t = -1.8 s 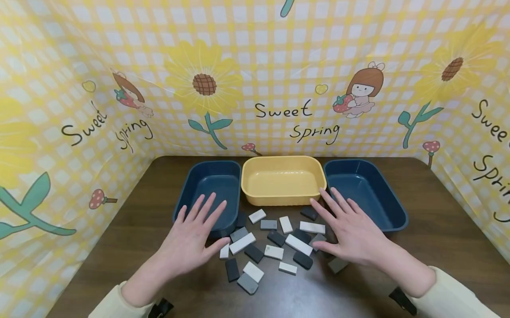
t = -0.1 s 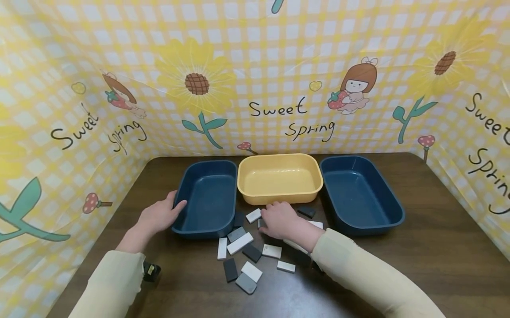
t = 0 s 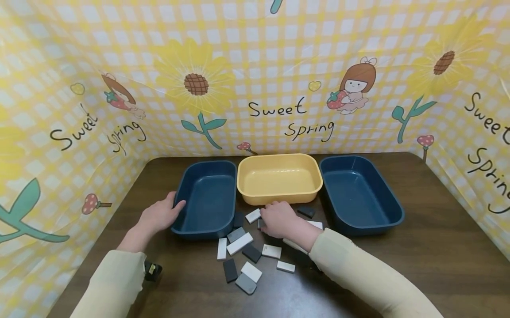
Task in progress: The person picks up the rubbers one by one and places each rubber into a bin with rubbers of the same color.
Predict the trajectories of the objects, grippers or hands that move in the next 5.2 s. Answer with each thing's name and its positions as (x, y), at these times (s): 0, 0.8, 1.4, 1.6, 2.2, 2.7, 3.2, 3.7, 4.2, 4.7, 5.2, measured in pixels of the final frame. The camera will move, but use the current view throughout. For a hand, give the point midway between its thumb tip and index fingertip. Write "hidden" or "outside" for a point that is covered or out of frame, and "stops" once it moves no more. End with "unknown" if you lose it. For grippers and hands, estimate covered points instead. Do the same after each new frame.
gray rubber: (262, 223) (262, 225) (261, 224) (262, 220) (215, 197) (211, 207) (211, 210) (211, 213) (208, 211) hidden hidden
right hand: (255, 222) (254, 222) (255, 223) (255, 220) (210, 199) (205, 207) (206, 209) (205, 216) (200, 208) (196, 196) (195, 191)

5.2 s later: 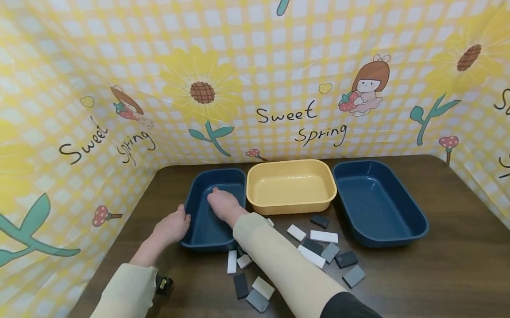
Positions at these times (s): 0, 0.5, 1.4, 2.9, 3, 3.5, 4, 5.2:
small white rubber: (262, 227) (262, 227) (262, 227) (262, 227) hidden hidden hidden (268, 217)
right hand: (203, 199) (202, 196) (205, 198) (254, 229) (254, 229) (252, 226) (252, 227) (260, 216)

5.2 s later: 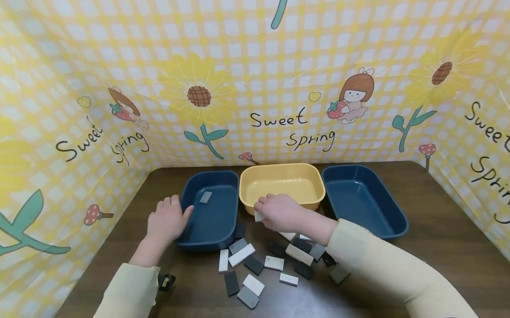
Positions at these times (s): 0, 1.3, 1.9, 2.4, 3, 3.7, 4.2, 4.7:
small white rubber: (260, 215) (256, 202) stops
right hand: (252, 216) (250, 201) (249, 202) (266, 182) (284, 215) (302, 224) (297, 222) (291, 220)

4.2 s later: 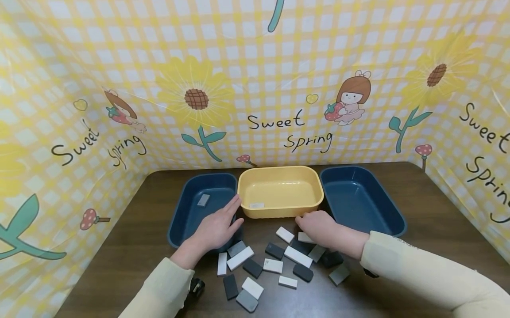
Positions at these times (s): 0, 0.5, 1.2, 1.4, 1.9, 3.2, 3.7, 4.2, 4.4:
black rubber: (304, 222) hidden hidden hidden (315, 204) (335, 182) (330, 186) stops
right hand: (296, 224) (289, 222) (290, 221) (291, 225) (304, 207) (325, 182) (320, 185) (320, 186) (324, 182)

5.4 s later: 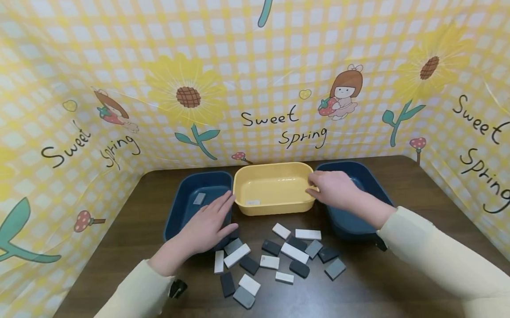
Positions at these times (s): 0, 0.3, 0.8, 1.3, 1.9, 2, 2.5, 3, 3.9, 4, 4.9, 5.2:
small white rubber: (281, 231) (281, 231) (278, 229) (278, 230) (277, 230) (276, 229) (277, 206) (259, 187) (250, 195) stops
right hand: (300, 190) (276, 209) (271, 230) (271, 230) (270, 230) (269, 229) (270, 209) (254, 188) (245, 196) (244, 196) (258, 186) (268, 195)

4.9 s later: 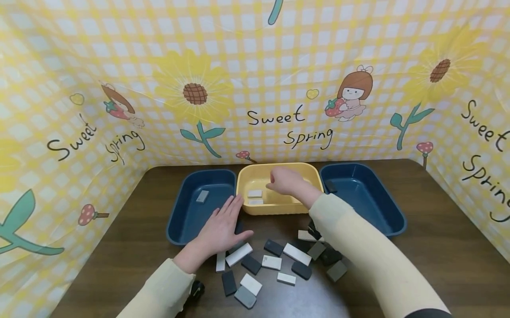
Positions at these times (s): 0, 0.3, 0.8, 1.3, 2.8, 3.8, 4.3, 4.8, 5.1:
long white rubber: (308, 235) (308, 235) (308, 235) (307, 234) (290, 206) (267, 179) (267, 183) stops
right hand: (262, 186) (272, 194) (295, 200) (297, 229) (284, 209) (262, 183) stops

